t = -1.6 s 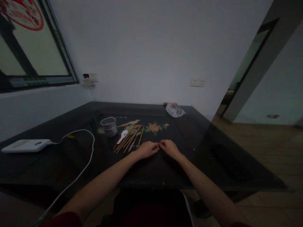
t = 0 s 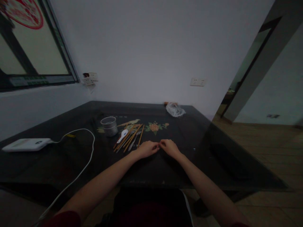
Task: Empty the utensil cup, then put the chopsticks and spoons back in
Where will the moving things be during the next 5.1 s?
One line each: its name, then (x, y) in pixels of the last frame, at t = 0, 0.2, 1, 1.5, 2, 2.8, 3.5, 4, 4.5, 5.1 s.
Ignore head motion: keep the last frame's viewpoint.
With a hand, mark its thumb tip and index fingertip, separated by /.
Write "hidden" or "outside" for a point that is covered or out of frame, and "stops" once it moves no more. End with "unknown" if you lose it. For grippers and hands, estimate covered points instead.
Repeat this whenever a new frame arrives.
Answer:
left hand: (158, 149)/(158, 150) (158, 149)/(158, 150) (158, 149)/(157, 150) (158, 150)/(157, 150) (158, 149)/(157, 150) (158, 149)/(157, 150) (158, 150)/(157, 150) (157, 143)/(156, 144) (129, 127)/(130, 127) (128, 132)/(129, 129)

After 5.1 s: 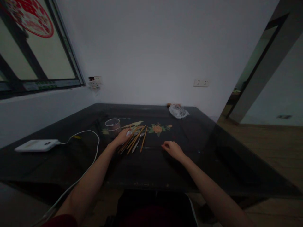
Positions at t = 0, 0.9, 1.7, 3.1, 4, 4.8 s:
white ceramic spoon: (129, 133) hidden hidden hidden (165, 143) (165, 143)
bunch of wooden chopsticks: (134, 141) (135, 141) (150, 146) (170, 147) stops
metal spoon: (136, 144) (137, 144) hidden hidden (175, 144) (175, 143)
left hand: (131, 134)/(132, 130) (135, 138)/(136, 133) (151, 144)/(152, 138) (173, 143)/(169, 133) (170, 133)/(168, 124) (104, 127)/(108, 124)
right hand: (162, 145)/(163, 149) (162, 145)/(161, 145) (156, 149)/(154, 140) (173, 140)/(170, 140) (173, 135)/(173, 131) unknown

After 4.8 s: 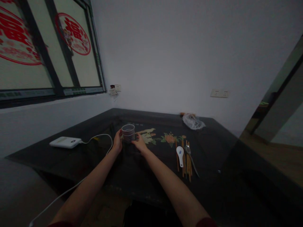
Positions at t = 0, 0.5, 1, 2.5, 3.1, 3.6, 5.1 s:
translucent plastic cup: (128, 134) (129, 134) (147, 137) (168, 147) stops
left hand: (120, 132)/(123, 130) (124, 132)/(128, 133) (141, 136)/(145, 134) (166, 148)/(165, 143) (160, 146)/(161, 140) (156, 135)/(156, 134) (177, 170)/(182, 173)

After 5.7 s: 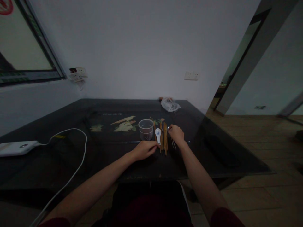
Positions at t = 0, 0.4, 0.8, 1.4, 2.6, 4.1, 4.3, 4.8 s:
pair of wooden chopsticks: hidden hidden hidden (167, 137) (160, 133) (159, 127) (159, 128) (157, 130)
metal spoon: (171, 136) hidden hidden hidden hidden (172, 146) stops
left hand: (156, 148)/(160, 149) (161, 156)/(167, 157) (163, 160)/(170, 156) (163, 160)/(170, 158) (159, 142)/(161, 137) (157, 144)/(158, 141) (157, 144)/(158, 142) (156, 143)/(157, 139)
right hand: (170, 130)/(169, 130) (167, 131)/(166, 130) (166, 132)/(166, 130) (166, 132)/(167, 127) (160, 126)/(161, 120) (156, 131)/(156, 127) (155, 132)/(157, 132) (154, 133)/(157, 135)

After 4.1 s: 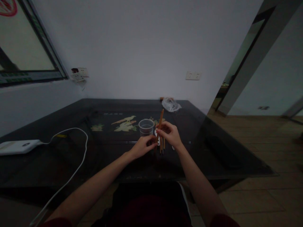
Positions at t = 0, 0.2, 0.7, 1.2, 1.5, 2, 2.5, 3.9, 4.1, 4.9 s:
left hand: (157, 144)/(159, 142) (157, 144)/(158, 142) (156, 144)/(157, 139) (157, 143)/(158, 142) (157, 142)/(159, 141) (157, 143)/(159, 142) (157, 143)/(158, 143) (147, 131)/(139, 119) (150, 135)/(140, 121) (149, 136)/(145, 126)
right hand: (156, 131)/(156, 127) (155, 132)/(157, 132) (154, 133)/(157, 135) (154, 134)/(156, 134) (155, 134)/(155, 133) (156, 134)/(155, 133) (155, 133)/(156, 132) (156, 127)/(157, 125) (156, 126)/(155, 123) (159, 123)/(159, 124)

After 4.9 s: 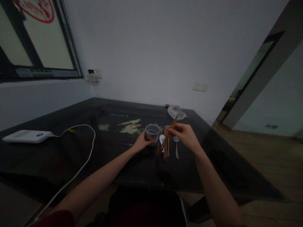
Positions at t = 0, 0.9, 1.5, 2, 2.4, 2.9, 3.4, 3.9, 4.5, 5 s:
pair of wooden chopsticks: (168, 135) (155, 119) stops
right hand: (168, 129)/(167, 130) (152, 117)/(152, 116) (152, 118)/(153, 118) (152, 118)/(152, 117) (153, 118)/(154, 117) (152, 117)/(153, 117) stops

